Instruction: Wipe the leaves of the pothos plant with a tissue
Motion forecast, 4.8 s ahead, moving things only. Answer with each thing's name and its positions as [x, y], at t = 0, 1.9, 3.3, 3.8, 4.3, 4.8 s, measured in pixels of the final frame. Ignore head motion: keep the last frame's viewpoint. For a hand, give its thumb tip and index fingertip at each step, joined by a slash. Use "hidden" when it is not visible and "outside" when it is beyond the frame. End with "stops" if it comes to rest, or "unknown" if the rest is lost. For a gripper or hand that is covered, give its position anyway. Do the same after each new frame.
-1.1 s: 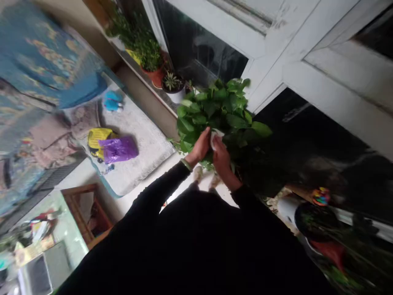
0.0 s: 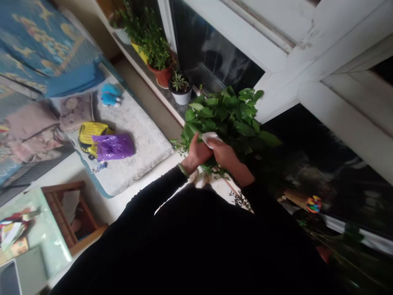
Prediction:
white tissue: [209, 138] [209, 145] [194, 133] [212, 130] [204, 131] [204, 126]
left hand: [199, 133]/[216, 133] [187, 123]/[199, 131] [202, 109]/[210, 121] [209, 111]/[212, 124] [217, 114]/[214, 127] [218, 115]/[215, 124]
right hand: [213, 149]/[203, 141] [214, 146]/[215, 139] [200, 136]/[202, 132] [205, 135]/[211, 128] [206, 135]/[211, 137] [196, 124]/[206, 120]

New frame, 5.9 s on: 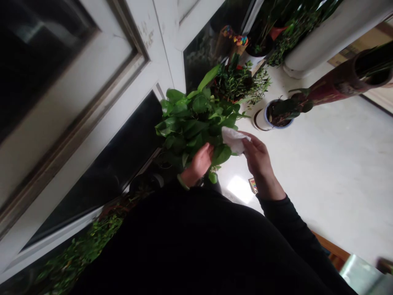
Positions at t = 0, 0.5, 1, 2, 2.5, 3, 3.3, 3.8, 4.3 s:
white tissue: [234, 140] [208, 130] [223, 137] [219, 119] [207, 111] [209, 132] [208, 115] [224, 110] [201, 127]
left hand: [207, 144]/[213, 140] [185, 137]/[200, 133] [185, 134]/[206, 132] [198, 129]/[204, 127] [188, 121]/[202, 116] [188, 118]/[204, 115] [188, 119]/[204, 115] [183, 117]/[198, 115] [185, 119]/[200, 119]
right hand: [240, 138]/[233, 133] [209, 140]/[201, 130] [229, 135]/[221, 128] [224, 115]/[219, 110] [214, 118]/[205, 107] [216, 135]/[206, 128] [208, 125]/[200, 115] [226, 117]/[219, 105] [208, 126]/[198, 119]

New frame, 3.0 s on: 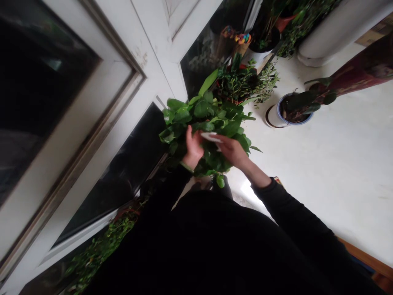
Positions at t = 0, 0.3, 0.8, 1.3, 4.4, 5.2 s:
white tissue: [211, 137] [209, 121] [224, 115] [202, 134] hidden [228, 104]
left hand: [189, 125]/[205, 121] [190, 125]/[205, 121] [184, 124]/[199, 121] [186, 126]/[202, 125] [207, 119]/[212, 118] [216, 112]/[220, 114]
right hand: [218, 141]/[208, 133] [210, 130]/[202, 121] [226, 122]/[219, 110] [208, 132]/[199, 126] unknown

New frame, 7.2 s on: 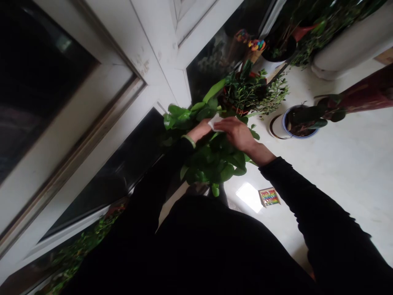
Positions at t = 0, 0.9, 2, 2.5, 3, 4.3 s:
white tissue: [216, 122] [225, 128] [197, 137] [205, 133] [185, 154] [212, 150]
right hand: [226, 132]/[211, 130] [235, 133]/[224, 132] [206, 138]/[199, 132] [213, 133]/[205, 126] [188, 166]/[181, 161] [222, 161]/[208, 153]

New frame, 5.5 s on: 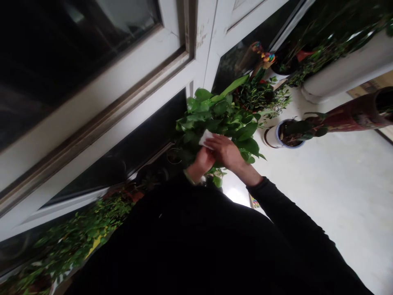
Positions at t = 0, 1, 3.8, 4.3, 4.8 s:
white tissue: [206, 138] [208, 136] [209, 154] [216, 156] [212, 154]
right hand: [215, 147]/[204, 143] [218, 147]/[205, 140] [208, 163]/[202, 163] [224, 171]/[212, 160] [226, 170]/[212, 155]

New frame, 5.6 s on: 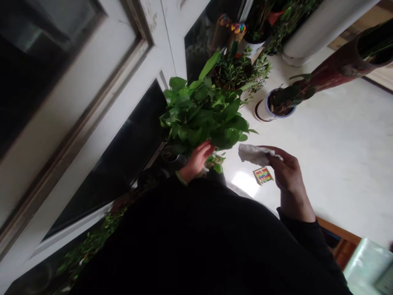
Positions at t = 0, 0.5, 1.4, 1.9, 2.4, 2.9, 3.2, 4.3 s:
white tissue: [254, 154] [216, 137] [246, 162] [256, 150] [189, 137] [200, 132] [197, 139] [200, 157]
left hand: [210, 145]/[210, 142] [206, 131]/[221, 132] [198, 128]/[210, 128] [183, 149]/[190, 151] [190, 141]/[189, 138] [199, 150]/[196, 145] [185, 143]/[194, 139] [177, 145]/[187, 141]
right hand: [264, 153]/[260, 148] [217, 150]/[207, 140] [254, 159]/[246, 155] [265, 149]/[263, 144] [202, 143]/[187, 139] [207, 130]/[203, 130] [205, 147]/[195, 142] [204, 151]/[195, 151]

